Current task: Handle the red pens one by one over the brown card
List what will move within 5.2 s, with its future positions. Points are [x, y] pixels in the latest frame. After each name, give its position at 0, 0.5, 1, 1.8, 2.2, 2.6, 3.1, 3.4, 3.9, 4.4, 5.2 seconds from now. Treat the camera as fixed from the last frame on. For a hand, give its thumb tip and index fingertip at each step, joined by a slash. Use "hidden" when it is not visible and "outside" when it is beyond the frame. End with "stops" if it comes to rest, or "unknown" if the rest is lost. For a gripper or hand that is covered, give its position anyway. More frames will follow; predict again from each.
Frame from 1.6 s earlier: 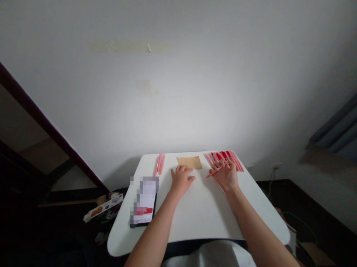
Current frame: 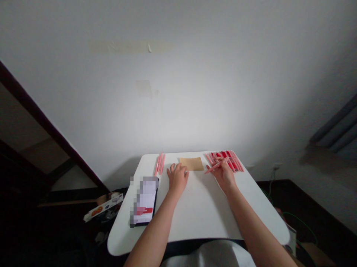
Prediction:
red pen: [215, 166] [211, 164] [207, 168] [209, 169] [209, 168] [210, 168] [210, 168] [210, 168] [211, 167] [218, 163] [217, 164]
brown card: [191, 164] [196, 170] [198, 169] stops
left hand: [187, 173]/[187, 169] [187, 173]/[189, 170] [192, 175]/[192, 171] [193, 178]/[193, 172] stops
right hand: [223, 158]/[219, 160] [209, 165]/[211, 165] [202, 169]/[202, 168] [201, 171]/[199, 171] [201, 172]/[200, 173] [200, 172]/[200, 174] [202, 171]/[201, 173] [202, 171]/[202, 173] [203, 171]/[202, 173] [208, 164]/[206, 166] [218, 160]/[215, 157]

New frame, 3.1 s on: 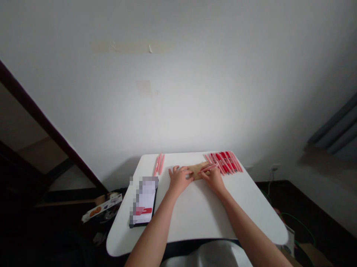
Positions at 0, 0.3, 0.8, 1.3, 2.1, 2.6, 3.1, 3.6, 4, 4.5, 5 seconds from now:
red pen: [210, 168] [210, 168] [211, 168] [217, 164] [216, 165] [219, 167] [219, 168] [216, 165] [213, 164] stops
right hand: [201, 172]/[200, 174] [201, 172]/[201, 174] [202, 171]/[202, 174] [208, 165]/[206, 167] [217, 161]/[214, 158] [230, 159]/[223, 171] [231, 159]/[224, 171] [221, 158]/[214, 161] [211, 161]/[210, 162] [217, 159]/[218, 161] [217, 160]/[219, 162]

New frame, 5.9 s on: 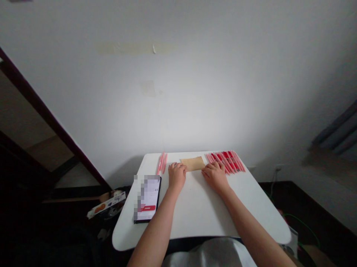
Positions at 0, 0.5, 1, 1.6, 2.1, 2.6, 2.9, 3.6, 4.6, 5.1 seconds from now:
red pen: [165, 163] [165, 163] [165, 163] [165, 163] [165, 161] [169, 161] [176, 161] [197, 168] stops
left hand: [185, 170]/[187, 168] [183, 168]/[186, 165] [179, 166]/[179, 162] [175, 167]/[176, 164] [172, 167]/[174, 163] [171, 166]/[173, 164] [173, 166]/[177, 160] [193, 170]/[197, 167] [191, 170]/[191, 167] [190, 168]/[190, 168]
right hand: [203, 171]/[202, 172] [200, 172]/[199, 170] [202, 170]/[200, 167] [204, 170]/[201, 168] [205, 170]/[202, 168] [205, 171]/[202, 169] [206, 170]/[202, 168] [205, 170]/[202, 164] [207, 166]/[206, 166] [208, 166]/[205, 166]

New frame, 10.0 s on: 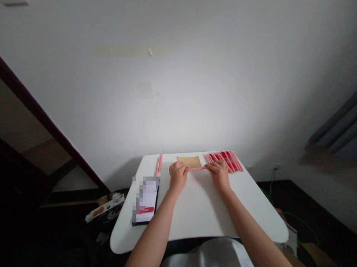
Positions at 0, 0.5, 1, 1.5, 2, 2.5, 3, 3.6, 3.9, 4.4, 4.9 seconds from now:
red pen: [195, 169] [195, 169] [196, 169] [195, 169] [196, 168] [196, 168] [203, 166] [208, 165] stops
pen refill with red grip: hidden hidden hidden hidden hidden hidden [190, 168] [185, 162] [181, 163] stops
left hand: [188, 168]/[188, 170] [190, 171]/[189, 169] [191, 170]/[189, 167] [190, 171]/[189, 170] [188, 168]/[188, 171] [187, 168]/[187, 170] [185, 167]/[186, 168] [179, 165]/[180, 166] [177, 166]/[175, 166] [180, 169]/[177, 169] [181, 170]/[177, 169]

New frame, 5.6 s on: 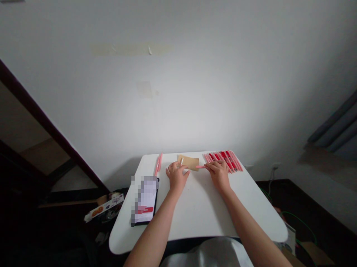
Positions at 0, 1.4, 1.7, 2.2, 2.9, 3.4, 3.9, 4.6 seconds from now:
red pen: [204, 167] [196, 171] [196, 171] [199, 170] [200, 169] [200, 169] [200, 169] [199, 171]
left hand: [188, 172]/[187, 168] [190, 174]/[190, 173] [189, 172]/[189, 171] [187, 170]/[186, 171] [187, 173]/[188, 176] [189, 172]/[188, 174] [189, 172]/[188, 175] [192, 175]/[192, 172]

